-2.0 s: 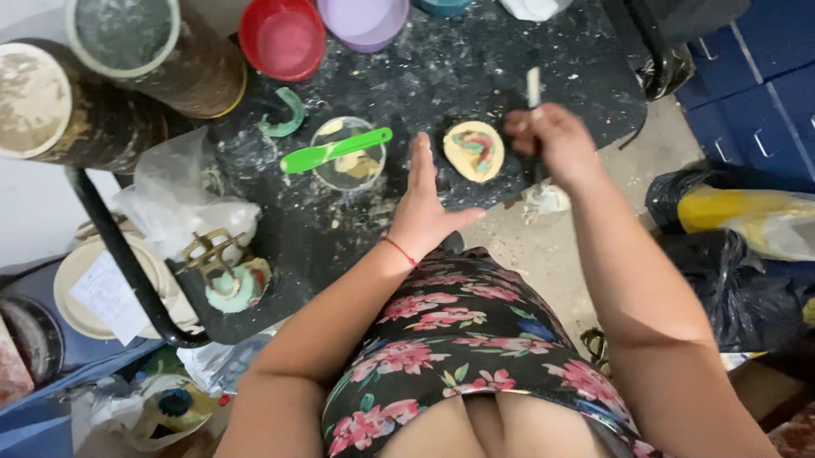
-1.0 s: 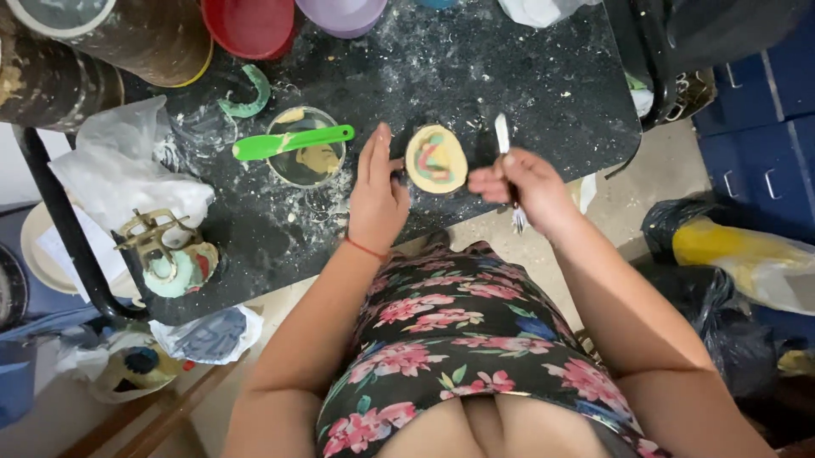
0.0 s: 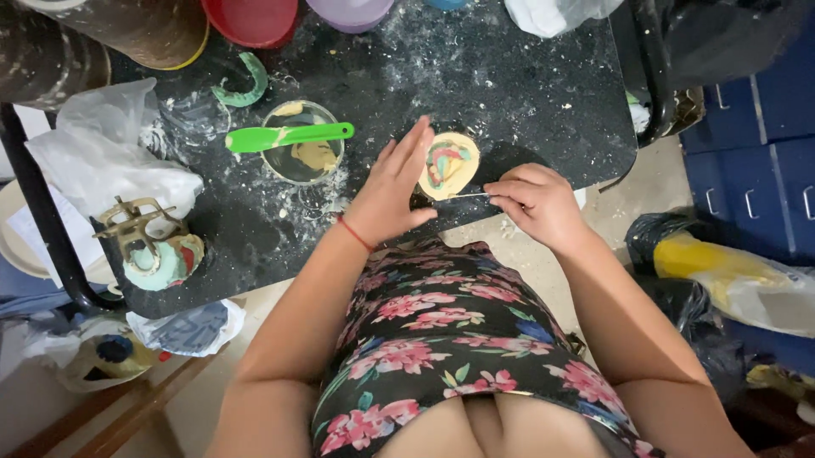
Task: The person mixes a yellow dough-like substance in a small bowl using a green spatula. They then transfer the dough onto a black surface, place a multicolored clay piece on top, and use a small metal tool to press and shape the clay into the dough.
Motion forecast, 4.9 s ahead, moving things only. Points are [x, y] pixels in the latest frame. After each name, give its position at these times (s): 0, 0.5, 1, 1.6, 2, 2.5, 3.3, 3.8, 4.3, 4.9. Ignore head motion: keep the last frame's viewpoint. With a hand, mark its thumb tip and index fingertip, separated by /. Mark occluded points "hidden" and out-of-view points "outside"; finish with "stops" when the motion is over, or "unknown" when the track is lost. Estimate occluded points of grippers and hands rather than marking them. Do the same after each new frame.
small metal sculpting tool: [494, 193] [500, 182] [497, 191] [521, 188] [524, 172] [492, 216] [495, 187] [488, 180] [508, 182] [509, 144]
left hand: [434, 216]/[431, 128] [407, 254]/[404, 223] [402, 253]/[402, 237] [398, 252]/[403, 238] [398, 251]/[402, 238] [400, 255]/[403, 241] [400, 256]/[403, 242] [398, 256]/[402, 242] [427, 217]/[407, 149] [451, 310]/[416, 179]
right hand: [489, 196]/[486, 192] [490, 185]/[490, 183] [488, 192]/[490, 196] [516, 188]/[516, 187] [515, 174]/[513, 166] [490, 221]/[483, 211] [496, 188]/[485, 182] [492, 182]/[481, 175] [511, 184]/[499, 188] [517, 130]/[503, 135]

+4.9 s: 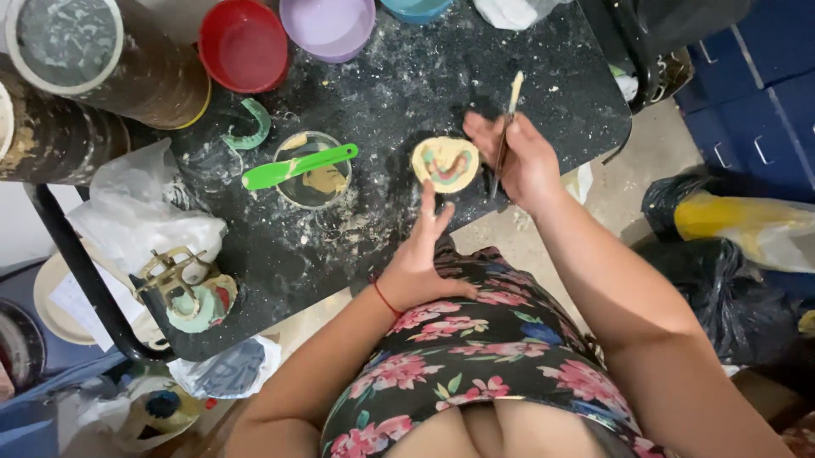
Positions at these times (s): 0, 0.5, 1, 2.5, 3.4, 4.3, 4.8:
small metal sculpting tool: [504, 135] [517, 151] [499, 148] [519, 156] [517, 152] [525, 142] [518, 161]
left hand: [480, 301]/[422, 183] [452, 224]/[394, 152] [444, 197]/[441, 172] [439, 195]/[436, 165] [442, 199]/[443, 174] stops
right hand: [509, 121]/[496, 128] [519, 134]/[506, 143] [466, 153]/[475, 145] [507, 165]/[513, 149] [508, 155]/[512, 149] [520, 149]/[517, 140] [515, 166]/[511, 159]

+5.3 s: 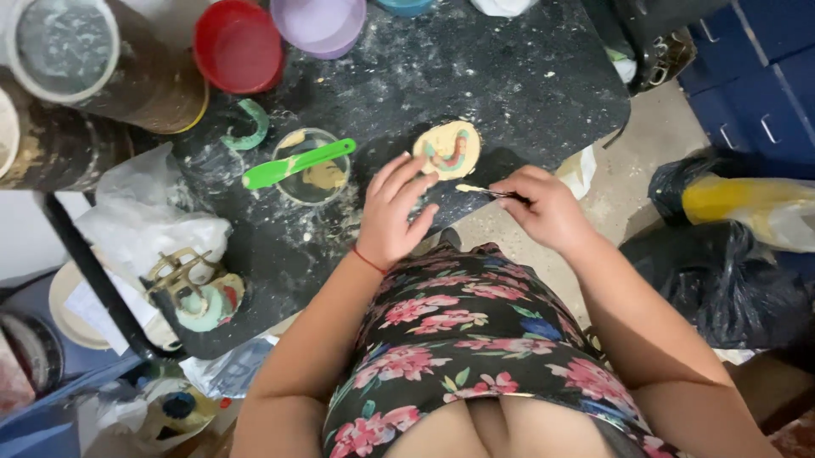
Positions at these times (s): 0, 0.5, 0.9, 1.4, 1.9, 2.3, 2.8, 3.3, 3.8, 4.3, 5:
small metal sculpting tool: [503, 195] [356, 172] [366, 173] [522, 168] [509, 155] [503, 147] [492, 156] [481, 167] [467, 180] [471, 184] [468, 188]
left hand: [439, 203]/[437, 174] [349, 180]/[308, 110] [353, 182]/[307, 106] [391, 207]/[336, 138] [412, 228]/[399, 178] [446, 217]/[397, 132] [336, 211]/[293, 131] [333, 201]/[280, 130] [373, 268]/[366, 238] [378, 269]/[377, 251] [376, 263]/[378, 250]
right hand: [501, 200]/[492, 190] [372, 189]/[354, 179] [371, 179]/[369, 177] [524, 169]/[526, 168] [505, 159]/[511, 153] [495, 141]/[497, 144] [365, 147]/[365, 152] [368, 184]/[365, 189] [471, 183]/[468, 176] [467, 185]/[464, 181] [465, 193]/[467, 187]

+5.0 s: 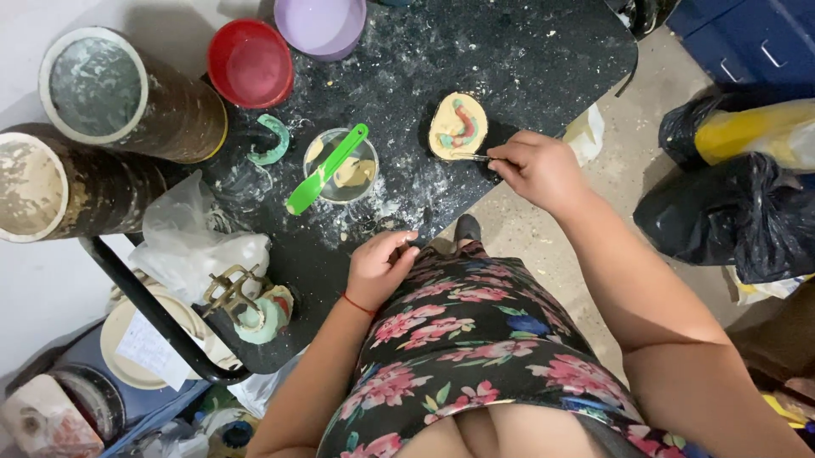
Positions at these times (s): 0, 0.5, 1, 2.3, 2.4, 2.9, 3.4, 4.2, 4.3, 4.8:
round yellow plaster mold with multicolored dental arch: [457, 126] [457, 126] [457, 126] [457, 126] [457, 126] [457, 126] [460, 126] [466, 135] [466, 134] [480, 136]
small metal sculpting tool: [494, 158] [506, 156] [505, 152] [521, 117] [525, 106] [524, 140] [514, 146] [517, 126] [521, 135] [529, 171]
left hand: [417, 249]/[416, 235] [415, 247]/[415, 235] [413, 248]/[415, 235] [411, 245]/[413, 233] [410, 245]/[413, 232] [414, 247]/[415, 234] [473, 176]/[417, 101] [451, 171]/[446, 94] [451, 168]/[448, 91] [486, 173]/[457, 105]
right hand: [492, 164]/[493, 157] [502, 158]/[503, 153] [502, 157]/[502, 151] [517, 118]/[518, 114] [517, 112]/[518, 106] [515, 148]/[513, 141] [511, 126]/[501, 139] [513, 131]/[509, 121] [518, 139]/[514, 131] [527, 172]/[523, 164]

